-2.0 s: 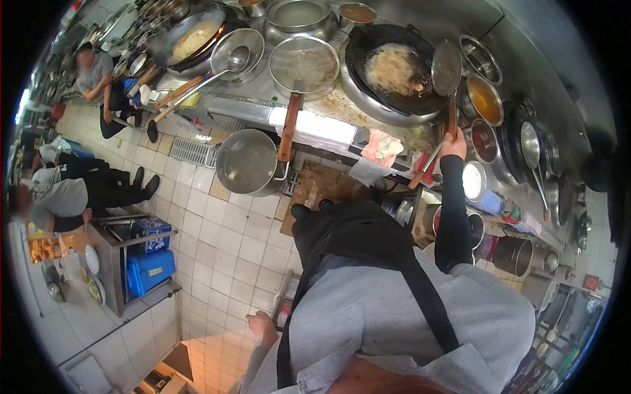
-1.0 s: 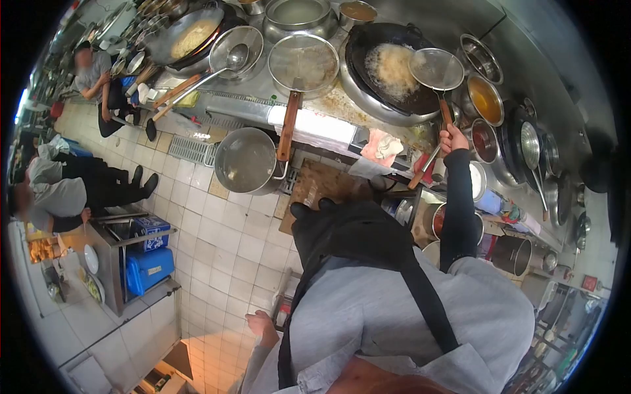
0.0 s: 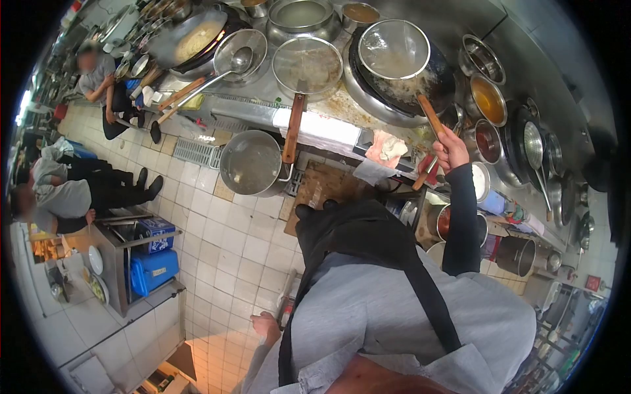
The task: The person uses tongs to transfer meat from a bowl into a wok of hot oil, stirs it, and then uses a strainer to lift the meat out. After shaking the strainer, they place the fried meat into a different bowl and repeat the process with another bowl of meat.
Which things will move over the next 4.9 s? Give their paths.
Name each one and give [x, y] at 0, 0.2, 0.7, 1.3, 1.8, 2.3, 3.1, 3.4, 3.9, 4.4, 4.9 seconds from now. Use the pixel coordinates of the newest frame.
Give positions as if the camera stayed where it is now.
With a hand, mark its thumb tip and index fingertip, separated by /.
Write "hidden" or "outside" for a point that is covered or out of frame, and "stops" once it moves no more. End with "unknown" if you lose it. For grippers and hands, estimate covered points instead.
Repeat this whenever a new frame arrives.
small mesh strainer with wooden handle: [395, 53] [395, 49] [345, 11] [444, 56] [416, 81] [419, 87] [438, 64] [454, 66] [401, 14] [316, 28] [308, 71]
right hand: [442, 134]/[438, 124] [437, 128]/[435, 117] [369, 66]/[374, 56] [451, 117]/[460, 106] [438, 135]/[436, 130] [446, 157]/[443, 148] [445, 130]/[452, 122] [453, 133]/[463, 122] [413, 89]/[421, 77] [326, 92]/[331, 83] [298, 134]/[296, 137]

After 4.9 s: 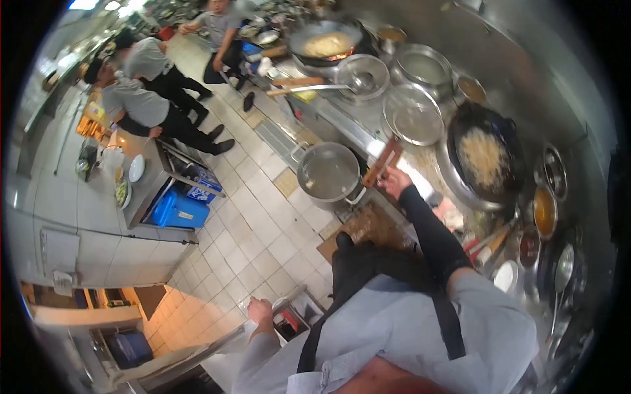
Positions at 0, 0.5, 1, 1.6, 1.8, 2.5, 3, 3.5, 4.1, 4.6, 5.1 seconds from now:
right hand: [387, 167]/[384, 169] [378, 165]/[377, 165] [395, 178]/[395, 172] [414, 195]/[416, 183] [414, 195]/[416, 183] [414, 196]/[416, 183] [414, 196]/[416, 183] [414, 197]/[415, 180] [415, 188]/[417, 173] [414, 187]/[417, 180] [393, 170]/[384, 171]

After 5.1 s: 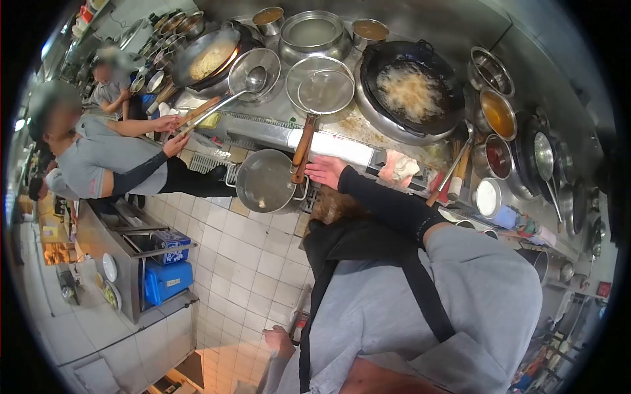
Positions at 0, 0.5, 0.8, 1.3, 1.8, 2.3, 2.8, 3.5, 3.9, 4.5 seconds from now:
small mesh strainer with wooden handle: [323, 93] [323, 93] [325, 93] [320, 92] [327, 72] [452, 80] [429, 100] [432, 88] [419, 77] [451, 100]
right hand: [320, 156]/[312, 159] [311, 156]/[305, 163] [314, 157]/[309, 164] [307, 161]/[310, 163] [349, 127]/[351, 133] [462, 145]/[470, 135] [449, 156]/[448, 155] [447, 161]/[451, 153] [443, 151]/[445, 143] [455, 160]/[457, 156]

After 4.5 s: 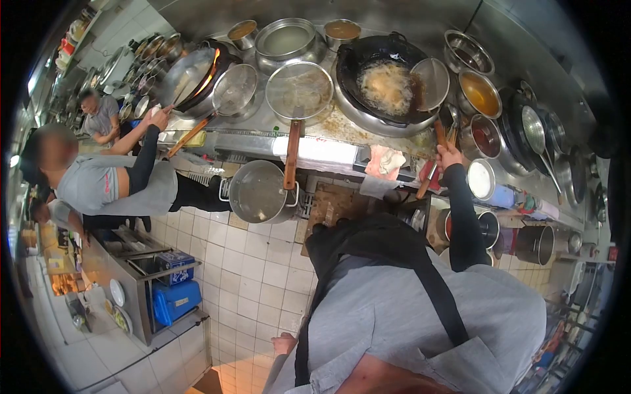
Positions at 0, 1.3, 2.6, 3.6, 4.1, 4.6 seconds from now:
small mesh strainer with wooden handle: [430, 87] [430, 70] [399, 70] [384, 73] [372, 79] [429, 76]
fried meat pieces: [386, 87] [386, 87] [375, 91] [373, 92] [380, 88] [380, 88]
right hand: [441, 146]/[442, 141] [445, 130]/[452, 122] [435, 139]/[438, 129] [427, 147]/[429, 134] [420, 145]/[423, 131] [440, 129]/[448, 123]

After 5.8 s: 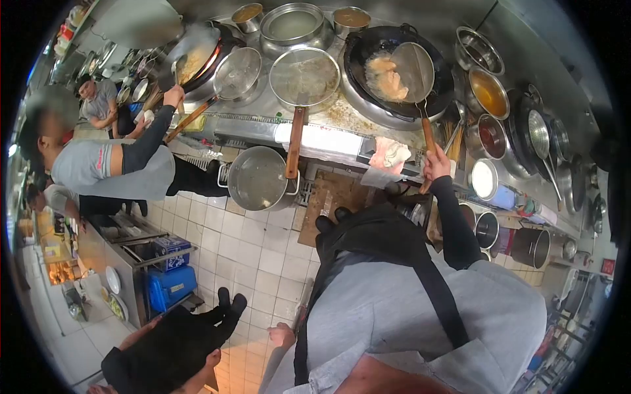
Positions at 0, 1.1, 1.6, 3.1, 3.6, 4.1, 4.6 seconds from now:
small mesh strainer with wooden handle: [413, 75] [437, 67] [417, 75] [414, 53] [395, 44] [319, 24] [304, 86]
right hand: [429, 152]/[433, 143] [446, 134]/[453, 126] [438, 134]/[437, 133] [439, 108]/[440, 102] [420, 106]/[420, 102] [346, 63]/[348, 53] [308, 150]/[310, 155]

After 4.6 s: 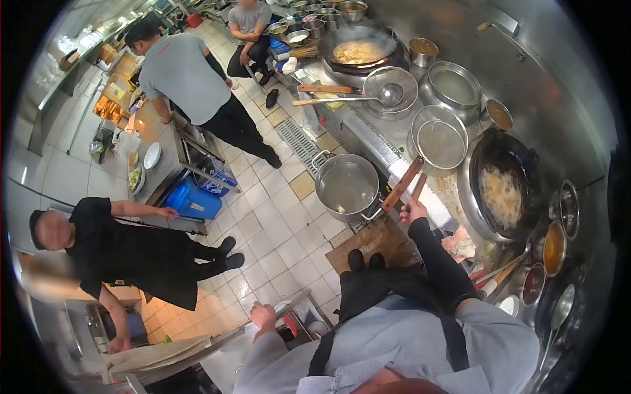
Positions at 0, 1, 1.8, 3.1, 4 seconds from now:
right hand: [411, 196]/[409, 201] [393, 189]/[390, 192] [429, 213]/[428, 200] [431, 209]/[438, 201] [435, 210]/[434, 209]

